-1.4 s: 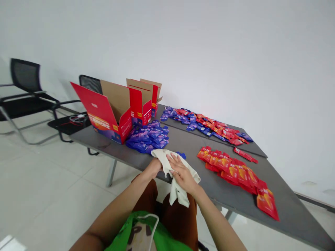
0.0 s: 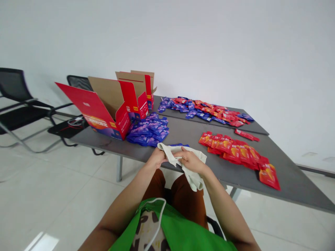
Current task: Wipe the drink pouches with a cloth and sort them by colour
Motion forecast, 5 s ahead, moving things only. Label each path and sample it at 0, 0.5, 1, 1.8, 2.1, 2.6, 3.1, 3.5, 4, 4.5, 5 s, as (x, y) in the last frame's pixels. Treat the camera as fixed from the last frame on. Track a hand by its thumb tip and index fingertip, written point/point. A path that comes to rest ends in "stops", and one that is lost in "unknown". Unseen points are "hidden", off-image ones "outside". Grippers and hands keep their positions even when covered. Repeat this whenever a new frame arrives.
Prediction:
white cloth: (187, 165) (188, 162) (205, 165) (205, 164) (206, 164) (206, 163) (206, 163) (205, 162) (202, 162) (204, 162) (208, 158)
blue drink pouch: (174, 149) (175, 152) (176, 155) (151, 133) (142, 125) hidden hidden hidden hidden hidden hidden
blue drink pouch: hidden hidden hidden hidden hidden hidden hidden hidden (193, 112) (188, 123) (186, 145)
left hand: (171, 152)/(173, 149) (174, 151)/(174, 148) (170, 153)/(170, 156) unknown
right hand: (182, 160)/(169, 158) (180, 154)/(169, 147) (193, 154)/(187, 148) (193, 154)/(188, 148) (193, 154)/(188, 147) (193, 154)/(188, 148) (194, 155)/(188, 148) (193, 155)/(186, 147) (188, 154)/(183, 147) (191, 155)/(185, 148) (211, 143)/(207, 137)

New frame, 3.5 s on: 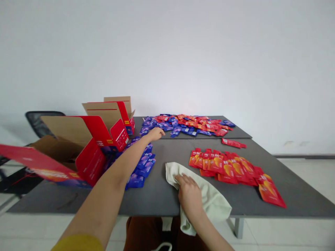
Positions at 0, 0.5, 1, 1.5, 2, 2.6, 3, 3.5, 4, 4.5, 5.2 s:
white cloth: (200, 194) (197, 193) (198, 195) (201, 192) (194, 192) (201, 218) (187, 193) (188, 189) (189, 210) (191, 191) (196, 193)
blue drink pouch: hidden (177, 130) (173, 144) (175, 176) (172, 175) (168, 174) (174, 183) (169, 193) (171, 181) (171, 195) (171, 194)
left hand: (160, 135)/(165, 136) (179, 134)/(175, 131) (172, 144)/(172, 144) (159, 176)/(169, 180) (168, 196)/(174, 187) (169, 189)/(168, 181) (177, 207)/(185, 198) (163, 221)/(174, 207) (165, 219)/(174, 214) (162, 224)/(174, 210) (164, 225)/(173, 210)
right hand: (185, 187)/(175, 178) (180, 187)/(172, 179) (183, 187)/(174, 179) (200, 173)/(195, 164) (172, 184)/(168, 173) (197, 197)/(187, 185) (186, 180)/(179, 168) (171, 178)/(167, 172) (170, 208)/(160, 203) (172, 179)/(170, 173) (176, 180)/(173, 172)

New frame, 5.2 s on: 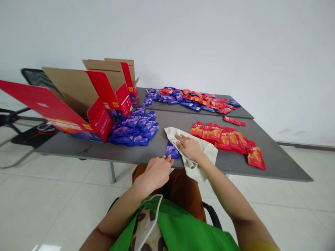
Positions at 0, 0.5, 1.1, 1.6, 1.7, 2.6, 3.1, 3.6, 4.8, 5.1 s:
white cloth: (194, 152) (186, 163) (192, 150) (185, 159) (179, 160) (190, 155) (190, 155) (190, 155) (184, 149) (187, 151)
blue drink pouch: (173, 150) (176, 141) (176, 144) (165, 147) (170, 140) (140, 139) (124, 116) hidden hidden hidden
left hand: (166, 168)/(174, 161) (160, 169)/(173, 166) (173, 151)/(169, 139) (167, 145)/(169, 146) (165, 146)/(166, 146) (132, 143)/(134, 136) (126, 121)/(126, 112) (130, 128)/(131, 124) unknown
right hand: (178, 141)/(175, 136) (172, 156)/(166, 151) (190, 136)/(185, 133) (181, 148)/(176, 141) (168, 154)/(164, 144) (171, 144)/(173, 136) (172, 146)/(173, 139) (171, 147)/(173, 138) (168, 156)/(168, 140) (168, 154)/(169, 140)

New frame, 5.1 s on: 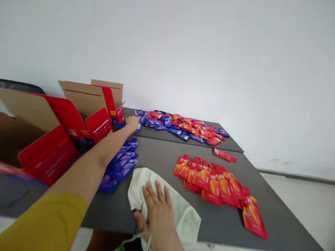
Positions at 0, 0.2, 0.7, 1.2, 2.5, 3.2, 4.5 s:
white cloth: (164, 208) (164, 210) (162, 214) (168, 216) (148, 227) (146, 227) (148, 232)
blue drink pouch: (137, 125) (142, 125) (136, 165) (143, 165) hidden (140, 202) hidden
right hand: (137, 214)/(142, 187) (136, 213)/(142, 189) (143, 205)/(142, 192) (147, 210)/(145, 197) (123, 225)/(118, 208) (118, 230)/(113, 213) (124, 231)/(118, 216)

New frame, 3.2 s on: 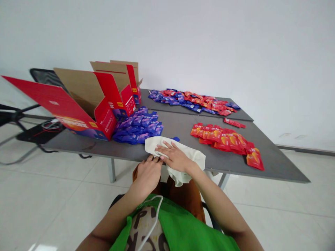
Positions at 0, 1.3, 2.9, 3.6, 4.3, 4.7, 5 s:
white cloth: (178, 158) (180, 159) (177, 156) (185, 156) (185, 159) (189, 156) (188, 154)
blue drink pouch: (174, 141) hidden hidden (177, 136) (174, 137) (169, 152) (161, 148)
right hand: (161, 157)/(155, 151) (165, 158)/(158, 152) (163, 149)/(159, 141) (174, 145)/(168, 139) (169, 152)/(166, 143) (174, 142)/(171, 140) (174, 148)/(171, 143)

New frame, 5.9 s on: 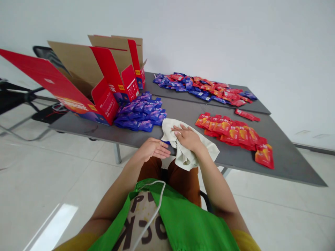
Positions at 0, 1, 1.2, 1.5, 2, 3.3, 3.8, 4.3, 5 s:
white cloth: (188, 144) (197, 148) (196, 149) (196, 149) (196, 149) (196, 151) (189, 139) (193, 143) (200, 152)
blue drink pouch: (167, 143) (175, 135) (173, 134) (170, 138) (128, 99) hidden hidden hidden hidden
blue drink pouch: hidden hidden hidden hidden hidden hidden hidden (176, 87) (179, 121)
left hand: (166, 144)/(168, 148) (175, 138)/(161, 129) (174, 141)/(164, 136) (168, 141)/(168, 139) (130, 108)/(132, 94) (149, 85)/(155, 88) unknown
right hand: (175, 133)/(171, 130) (211, 133)/(208, 145) (209, 134)/(207, 147) (208, 135)/(207, 148) (207, 135)/(205, 148) (197, 133)/(193, 142) (179, 142)/(182, 131) unknown

